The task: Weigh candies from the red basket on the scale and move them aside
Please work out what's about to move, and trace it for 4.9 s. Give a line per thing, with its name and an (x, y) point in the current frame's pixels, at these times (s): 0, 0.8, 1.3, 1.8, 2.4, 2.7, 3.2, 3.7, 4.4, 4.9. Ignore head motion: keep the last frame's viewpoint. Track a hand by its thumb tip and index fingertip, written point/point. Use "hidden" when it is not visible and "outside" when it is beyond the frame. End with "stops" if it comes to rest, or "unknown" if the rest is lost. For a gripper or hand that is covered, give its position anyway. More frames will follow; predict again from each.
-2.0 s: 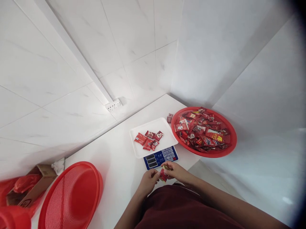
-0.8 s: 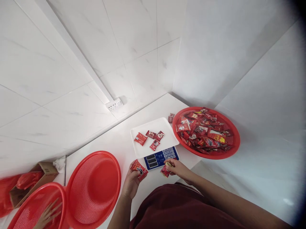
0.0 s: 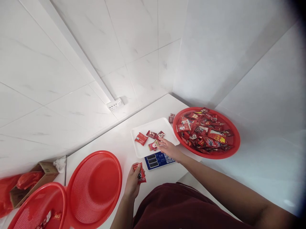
pink and yellow candy packet: (153, 146) (150, 141) (150, 141) (150, 141) (150, 141) (150, 139) (143, 140) (130, 154) (107, 178) (107, 178)
red candy packet with black lettering: (140, 173) (157, 175) (161, 175) (164, 166) (167, 166) (166, 165) (183, 142) (186, 141) stops
orange-red candy packet: (141, 139) (141, 139) (141, 139) (143, 138) (143, 137) (148, 147) (143, 155) (131, 166) (112, 184) (112, 184)
left hand: (140, 164)/(141, 166) (161, 176)/(152, 162) (166, 178)/(161, 165) (146, 149)/(144, 138) (145, 137)/(143, 133) (148, 139)/(146, 137) (143, 142)/(142, 144) (116, 161)/(112, 159) (157, 139)/(154, 134) (160, 136)/(157, 133)
right hand: (157, 147)/(157, 140) (158, 172)/(157, 171) (158, 173)/(161, 177) (166, 158)/(165, 161) (168, 159)/(168, 162) (168, 159)/(167, 161) (186, 140)/(187, 140) (189, 140)/(191, 141) stops

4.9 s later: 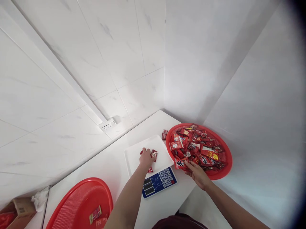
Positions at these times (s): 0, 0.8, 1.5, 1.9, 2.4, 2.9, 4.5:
red candy packet with black lettering: (180, 163) (180, 164) (180, 163) (169, 163) (144, 162) stops
small dark red candy packet: (144, 152) (142, 160) (101, 189) hidden hidden hidden hidden
dark red candy packet with white emblem: (154, 155) (149, 163) (102, 188) hidden hidden hidden hidden
red and white candy packet: (150, 169) (150, 169) (100, 191) hidden hidden hidden hidden
left hand: (154, 156)/(151, 152) (152, 170)/(151, 165) (100, 191)/(101, 188) (118, 186)/(113, 178) (133, 187)/(132, 178) (137, 187)/(137, 179) (145, 192)/(145, 184)
right hand: (183, 162)/(184, 162) (182, 162)/(184, 162) (182, 161)/(184, 162) (172, 162)/(174, 163) (185, 160)/(183, 154) (186, 163)/(190, 151) unknown

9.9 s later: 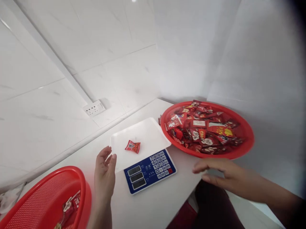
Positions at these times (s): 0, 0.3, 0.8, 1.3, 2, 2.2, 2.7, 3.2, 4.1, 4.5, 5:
small maroon candy packet: hidden hidden hidden hidden (132, 143) (134, 142) (137, 141) (140, 133) (137, 136) stops
maroon candy packet with white emblem: hidden hidden hidden (186, 121) (144, 138) (144, 138) (145, 141) (145, 147) (148, 146) stops
left hand: (114, 154)/(109, 148) (118, 156)/(110, 150) (135, 150)/(128, 140) (138, 152)/(134, 142) (130, 142)/(130, 139) (133, 142)/(132, 137) (133, 142)/(136, 139) (133, 142)/(132, 137) (123, 153)/(122, 147) stops
right hand: (201, 175)/(193, 172) (204, 144)/(196, 139) (192, 143)/(184, 125) (184, 124)/(179, 120) (144, 139)/(138, 129) (146, 139)/(139, 128) (147, 137)/(141, 127) (144, 137)/(142, 137) (189, 144)/(182, 134) (191, 128)/(191, 125) (206, 138)/(196, 121)

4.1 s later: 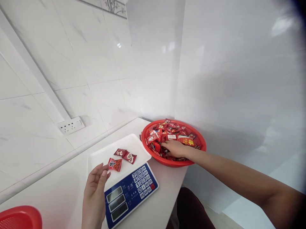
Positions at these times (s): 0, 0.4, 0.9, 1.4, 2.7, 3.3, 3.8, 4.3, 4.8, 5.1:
long red and yellow candy packet: hidden hidden hidden (173, 137) (119, 156) (124, 162) stops
left hand: (105, 169)/(103, 164) (103, 171)/(102, 167) (103, 171)/(102, 167) (105, 172)/(104, 167) (100, 175)/(101, 172) (104, 175)/(104, 170) (109, 173)/(108, 170) stops
right hand: (167, 156)/(161, 147) (167, 141)/(167, 138) (179, 148)/(170, 135) (172, 134)/(167, 128) (122, 156)/(113, 154) (154, 149)/(149, 141) (182, 158)/(173, 148) (173, 149)/(168, 145) (170, 151)/(165, 149) (169, 138)/(167, 139)

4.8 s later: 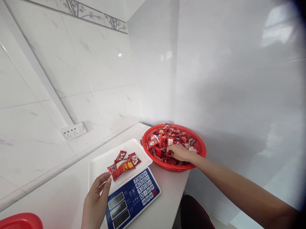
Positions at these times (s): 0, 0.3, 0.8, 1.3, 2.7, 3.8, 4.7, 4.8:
small orange-red candy: hidden (169, 145) (136, 161) (129, 176) stops
large dark red candy packet: hidden hidden (145, 165) (145, 199) hidden hidden hidden hidden
left hand: (111, 177)/(109, 175) (111, 177)/(109, 174) (108, 178)/(109, 175) (105, 178)/(107, 175) (121, 190)/(120, 185) (120, 184)/(118, 178) (114, 190)/(112, 183) (110, 190)/(110, 183)
right hand: (171, 155)/(166, 153) (169, 142)/(167, 143) (137, 158)/(135, 159) (134, 155)/(131, 155) (181, 164)/(178, 161) (180, 166)/(177, 165) stops

